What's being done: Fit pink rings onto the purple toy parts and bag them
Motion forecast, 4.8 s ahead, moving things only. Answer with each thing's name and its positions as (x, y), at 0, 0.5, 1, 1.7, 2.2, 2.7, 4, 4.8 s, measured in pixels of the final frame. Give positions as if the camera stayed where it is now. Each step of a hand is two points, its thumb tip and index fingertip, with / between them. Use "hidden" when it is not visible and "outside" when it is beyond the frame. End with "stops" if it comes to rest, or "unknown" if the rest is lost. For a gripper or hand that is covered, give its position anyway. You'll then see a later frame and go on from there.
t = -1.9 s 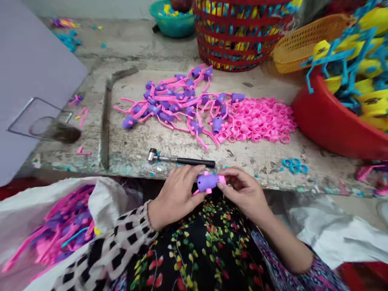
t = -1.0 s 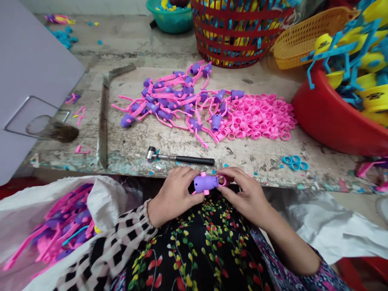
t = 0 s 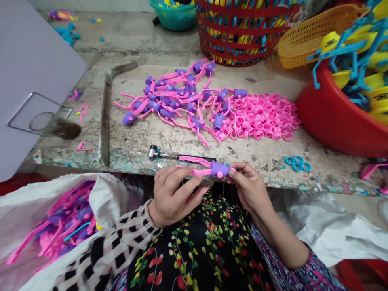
purple toy part with pink legs: (219, 171) (218, 175) (209, 179) (208, 182) stops
pink plastic ring: (232, 171) (230, 179) (224, 179) (224, 180) (225, 179) (225, 183) (223, 183) (221, 184)
left hand: (201, 186)/(204, 177) (208, 186)/(204, 165) (206, 179)/(207, 177) (205, 180)/(208, 186) (205, 182)/(207, 186) (205, 183)/(207, 187) (207, 184)/(207, 188) (208, 186)/(206, 188)
right hand: (228, 171)/(231, 167) (227, 173)/(227, 171) (226, 180)/(222, 171) (228, 183)/(225, 173) (231, 180)/(226, 173) (232, 181)/(227, 175) (226, 185)/(224, 176) (224, 187)/(221, 178)

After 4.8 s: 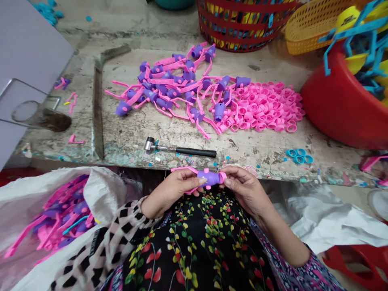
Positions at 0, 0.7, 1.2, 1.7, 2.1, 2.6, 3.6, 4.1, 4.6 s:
pink plastic ring: (222, 178) (220, 177) (219, 175) (223, 175) (223, 176) (220, 179) (219, 186) (220, 185) (220, 183)
left hand: (208, 179)/(206, 182) (207, 180)/(203, 179) (207, 179)/(204, 178) (206, 175)/(208, 177) (208, 176)/(210, 178) (207, 178)/(212, 187) (208, 181)/(204, 199) (208, 181)/(207, 195) (209, 182)/(212, 189)
right hand: (224, 180)/(222, 172) (220, 181)/(220, 173) (218, 178)/(218, 171) (219, 181)/(219, 167) (219, 181)/(220, 170) (214, 185)/(217, 176) (215, 192)/(213, 184) (215, 191)/(216, 181) (221, 188)/(217, 176)

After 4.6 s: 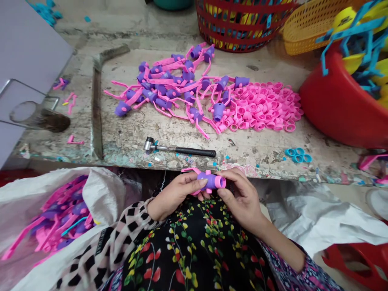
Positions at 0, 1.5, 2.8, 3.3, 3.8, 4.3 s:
purple toy part with pink legs: (206, 181) (218, 192) (215, 182) (213, 182) (217, 183) (209, 171)
pink plastic ring: (220, 182) (229, 199) (228, 188) (223, 189) (228, 191) (219, 179)
left hand: (209, 181)/(211, 189) (221, 198)/(213, 194) (214, 189)/(208, 185) (211, 185)/(201, 181) (215, 189)/(210, 170) (235, 202)/(207, 159)
right hand: (220, 188)/(216, 175) (228, 165)/(216, 161) (236, 169)/(221, 165) (226, 161)/(208, 158) (225, 163)/(206, 158) (228, 146)/(209, 141)

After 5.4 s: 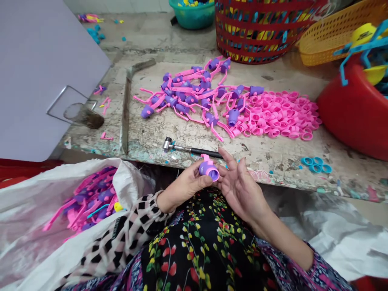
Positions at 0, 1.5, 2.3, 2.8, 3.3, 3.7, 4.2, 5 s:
purple toy part with pink legs: (207, 169) (125, 176) hidden hidden hidden hidden hidden hidden
pink plastic ring: (213, 174) (113, 179) hidden hidden hidden hidden hidden hidden
purple toy part with pink legs: (211, 119) (211, 119) (211, 119) (211, 119) (205, 126) (223, 131) (199, 174) (217, 181)
purple toy part with pink legs: hidden hidden hidden hidden (208, 115) (233, 119) (223, 132) (223, 132)
left hand: (216, 177)/(217, 164) (130, 187)/(123, 177) (26, 209)/(18, 211) (92, 183)/(49, 168) (183, 178)/(187, 165) (209, 207)/(211, 193) (201, 205)/(200, 172) (232, 203)/(228, 183)
right hand: (241, 157)/(216, 149) (152, 184)/(149, 178) (133, 185)/(124, 171) (191, 147)/(187, 139) (220, 144)/(220, 152) (238, 163)/(233, 164) (224, 213)/(220, 212) (226, 202)/(219, 199)

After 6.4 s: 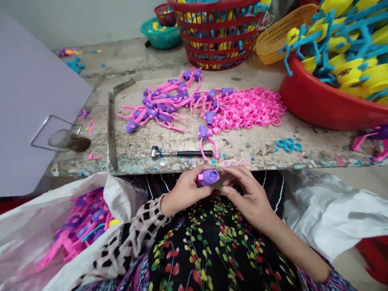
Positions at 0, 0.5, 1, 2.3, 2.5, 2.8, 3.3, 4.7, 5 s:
purple toy part with pink legs: (209, 177) (207, 170) (212, 155) (206, 155) (221, 146) (228, 142) (204, 159) (194, 151) (197, 155)
pink plastic ring: hidden hidden hidden hidden hidden hidden hidden (219, 141) (229, 148)
left hand: (213, 188)/(217, 171) (208, 180)/(211, 156) (201, 168)/(205, 164) (214, 169)/(203, 137) (204, 159)/(196, 136) (177, 144)/(174, 133) (206, 157)/(211, 171) (192, 150)/(199, 160) (193, 154)/(201, 165)
right hand: (224, 187)/(220, 169) (212, 175)/(208, 164) (215, 160)/(218, 153) (212, 154)/(208, 152) (225, 149)/(223, 144) (232, 151)/(231, 140) (212, 166)/(203, 156) (218, 142)/(217, 137) (229, 151)/(230, 145)

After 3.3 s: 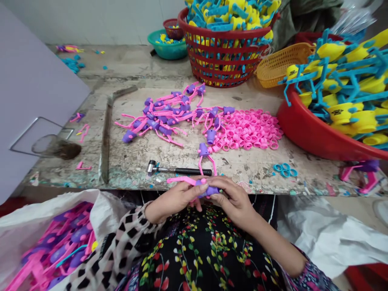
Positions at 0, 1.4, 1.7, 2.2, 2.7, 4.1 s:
purple toy part with pink legs: (207, 190) (195, 173) (199, 180) (194, 200) (200, 210) (203, 202)
pink plastic ring: hidden (220, 161) (229, 169) (226, 179) (221, 199) (220, 196)
left hand: (208, 184)/(211, 197) (192, 170)/(198, 180) (194, 178)/(201, 188) (189, 194)/(199, 210) (195, 204)/(205, 221) (199, 196)/(207, 212)
right hand: (214, 195)/(206, 185) (218, 163)/(217, 157) (228, 172)/(229, 164) (225, 172)/(222, 166) (227, 201)/(220, 188) (223, 190)/(221, 188)

